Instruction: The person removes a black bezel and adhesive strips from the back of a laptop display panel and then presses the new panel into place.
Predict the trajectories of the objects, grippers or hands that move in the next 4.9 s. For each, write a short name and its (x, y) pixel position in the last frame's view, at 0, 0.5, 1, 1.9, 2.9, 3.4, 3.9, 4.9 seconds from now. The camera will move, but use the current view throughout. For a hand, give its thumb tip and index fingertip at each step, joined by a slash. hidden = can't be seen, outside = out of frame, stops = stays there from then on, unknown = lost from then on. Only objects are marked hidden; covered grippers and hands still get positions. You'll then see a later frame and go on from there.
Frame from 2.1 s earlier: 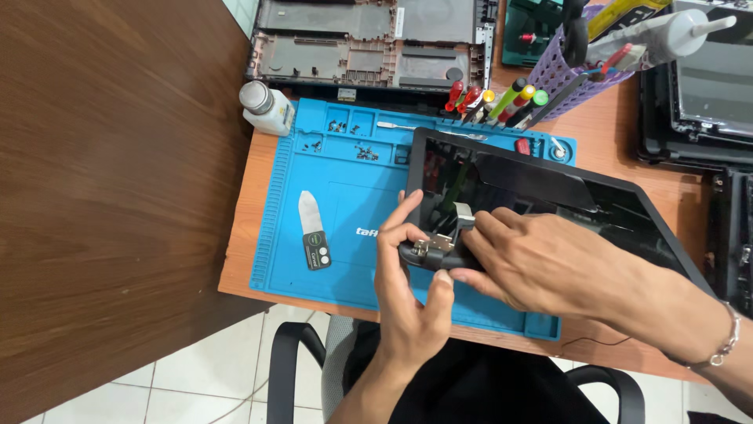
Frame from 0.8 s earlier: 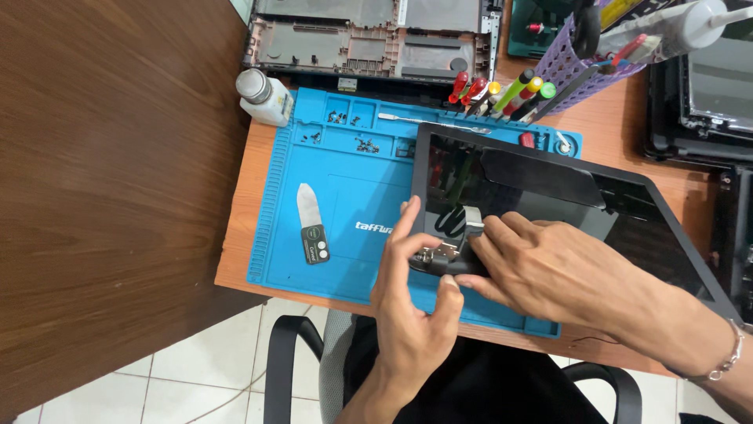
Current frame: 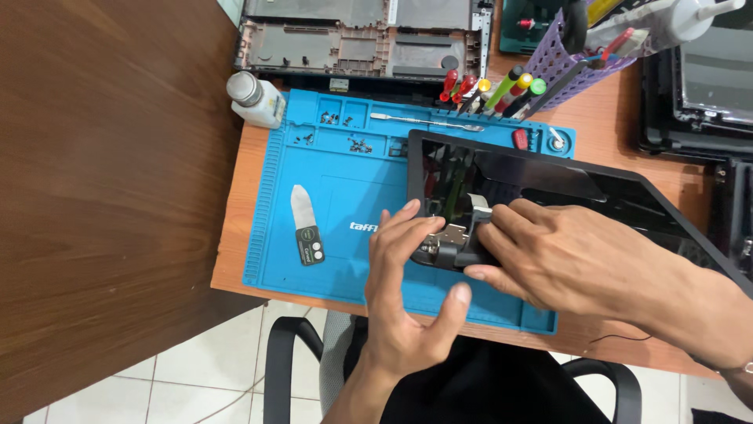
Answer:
laptop display panel with black bezel: (553, 217) (553, 215) (552, 225) (548, 228) (548, 230) (545, 230) (538, 228) (520, 235)
left hand: (461, 289)/(432, 227) (482, 275)/(430, 228) (488, 274)/(421, 230) (460, 283)/(405, 228) (438, 286)/(403, 236) (441, 295)/(398, 249) (426, 297)/(390, 253) (412, 321)/(412, 272)
right hand: (481, 277)/(516, 243) (480, 272)/(507, 237) (454, 285)/(474, 224) (466, 293)/(481, 228) (480, 321)/(475, 245) (457, 318)/(468, 256) (442, 321)/(470, 267) (419, 328)/(445, 283)

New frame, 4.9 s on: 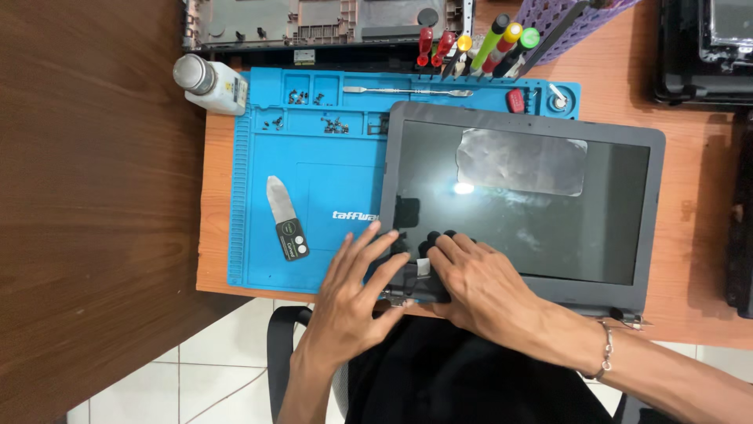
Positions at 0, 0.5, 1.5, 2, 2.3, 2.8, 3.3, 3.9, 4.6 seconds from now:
left hand: (411, 306)/(407, 258) (402, 296)/(401, 258) (398, 304)/(397, 258) (380, 283)/(396, 257) (400, 301)/(400, 260) (382, 301)/(399, 257) (392, 306)/(401, 255) (397, 296)/(403, 257) (407, 290)/(406, 243)
right hand: (418, 312)/(443, 265) (425, 304)/(440, 265) (426, 308)/(434, 268) (428, 313)/(439, 275) (413, 313)/(439, 276) (419, 308)/(435, 274) (411, 311)/(430, 268) (428, 304)/(441, 269) (523, 330)/(541, 286)

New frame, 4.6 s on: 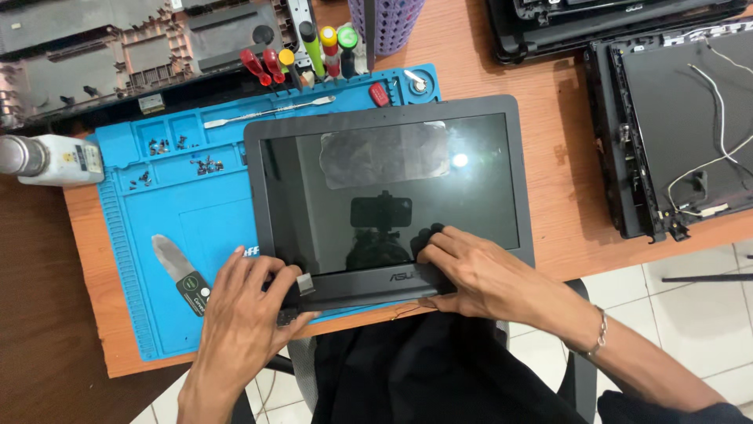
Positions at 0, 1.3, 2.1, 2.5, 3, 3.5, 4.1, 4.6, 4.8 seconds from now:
laptop display panel with black bezel: (389, 203) (394, 232) (393, 227) (391, 225) (397, 224) (400, 222) (414, 198) (400, 221) (397, 223)
left hand: (312, 314)/(294, 270) (258, 329)/(265, 322) (282, 336)/(264, 322) (283, 334)/(263, 326) (273, 339)/(240, 310) (264, 336)/(228, 313) (274, 328)/(242, 306) (276, 328)/(259, 317) (268, 332)/(259, 320)
right hand: (425, 311)/(430, 264) (457, 290)/(446, 225) (472, 277)/(453, 222) (480, 268)/(462, 218) (499, 243)/(478, 211) (502, 237)/(482, 205) (492, 247)/(472, 215) (487, 253)/(469, 201) (485, 253)/(467, 201)

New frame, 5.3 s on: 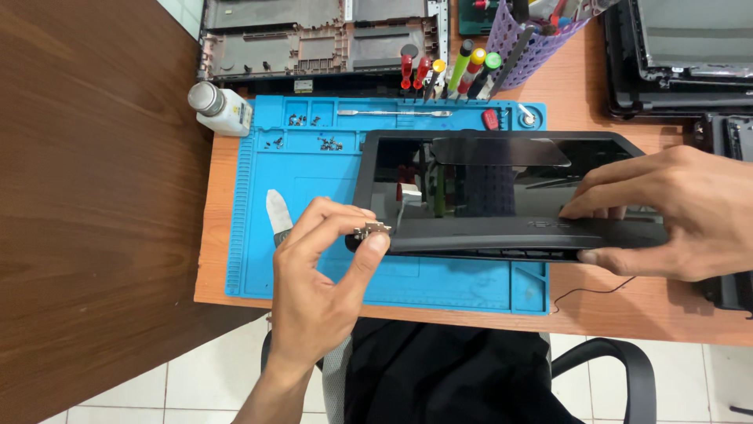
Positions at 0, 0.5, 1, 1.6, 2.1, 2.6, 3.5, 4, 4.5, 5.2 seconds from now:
laptop display panel with black bezel: (515, 196) (519, 193) (513, 194) (510, 195) (504, 197) (496, 197) (497, 193) (503, 192) (512, 197) (505, 198)
left hand: (382, 236)/(380, 232) (363, 239)/(377, 226) (391, 258)/(379, 228) (382, 245)/(381, 235) (378, 237)/(386, 224) (373, 238)/(388, 222) (360, 254)/(383, 214) (388, 264)/(389, 226) (369, 174)/(387, 171) (302, 221)/(271, 206)
right hand: (588, 260)/(571, 216) (602, 255)/(584, 210) (599, 255)/(583, 212) (577, 262)/(555, 213) (489, 271)/(451, 221) (486, 302)/(436, 228) (484, 286)/(442, 226) (465, 289)/(432, 224) (456, 279)/(434, 242) (457, 266)/(430, 234)

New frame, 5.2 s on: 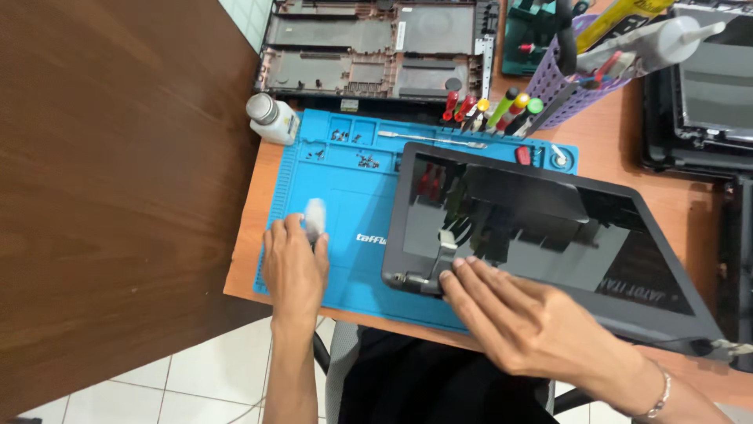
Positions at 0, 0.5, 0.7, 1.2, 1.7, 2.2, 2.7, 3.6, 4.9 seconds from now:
laptop display panel with black bezel: (535, 245) (529, 240) (523, 243) (523, 242) (530, 246) (528, 245) (529, 244) (525, 245) (498, 248)
metal pry blade with black handle: (313, 233) (316, 275) (317, 296) (329, 295) (343, 296) (353, 314) (327, 298) (341, 296) (321, 258)
left hand: (327, 235)/(300, 218) (315, 268)/(321, 247) (348, 282)/(341, 271) (370, 279)/(365, 264) (359, 283)/(365, 257) (378, 289)/(378, 260) (348, 285)/(360, 255) (360, 294)/(368, 265) (366, 323)/(384, 274)
right hand: (479, 303)/(458, 269) (493, 292)/(459, 256) (497, 290)/(460, 252) (496, 284)/(458, 250) (479, 279)/(447, 248) (476, 279)/(443, 247) (481, 271)/(448, 244) (482, 281)/(448, 250) (405, 316)/(408, 287)

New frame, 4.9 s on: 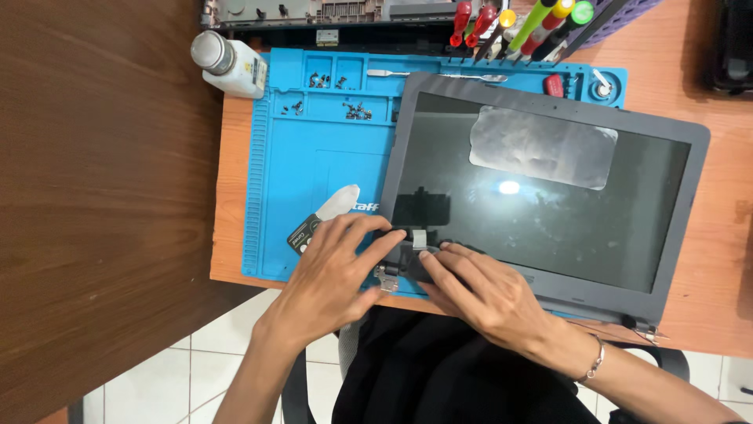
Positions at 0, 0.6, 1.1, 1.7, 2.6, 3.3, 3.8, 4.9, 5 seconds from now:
laptop display panel with black bezel: (538, 200) (545, 202) (538, 203) (539, 203) (544, 201) (545, 206) (545, 208) (562, 212) (562, 212)
metal pry blade with black handle: (322, 219) (322, 219) (322, 219) (322, 219) (322, 219) (322, 219) (322, 219) (347, 213) (348, 217)
left hand: (382, 290)/(398, 236) (371, 277)/(393, 244) (385, 290)/(382, 289) (384, 297)/(396, 240) (372, 289)/(402, 241) (366, 272)/(397, 244) (366, 276)/(396, 247) (361, 244)/(346, 204) (364, 243)/(350, 202)
right hand: (425, 282)/(427, 253) (425, 291)/(429, 234) (414, 286)/(430, 247) (417, 286)/(427, 243) (406, 298)/(431, 251) (409, 303)/(428, 252) (411, 301)/(425, 253) (578, 222)/(602, 161) (571, 222)/(594, 161)

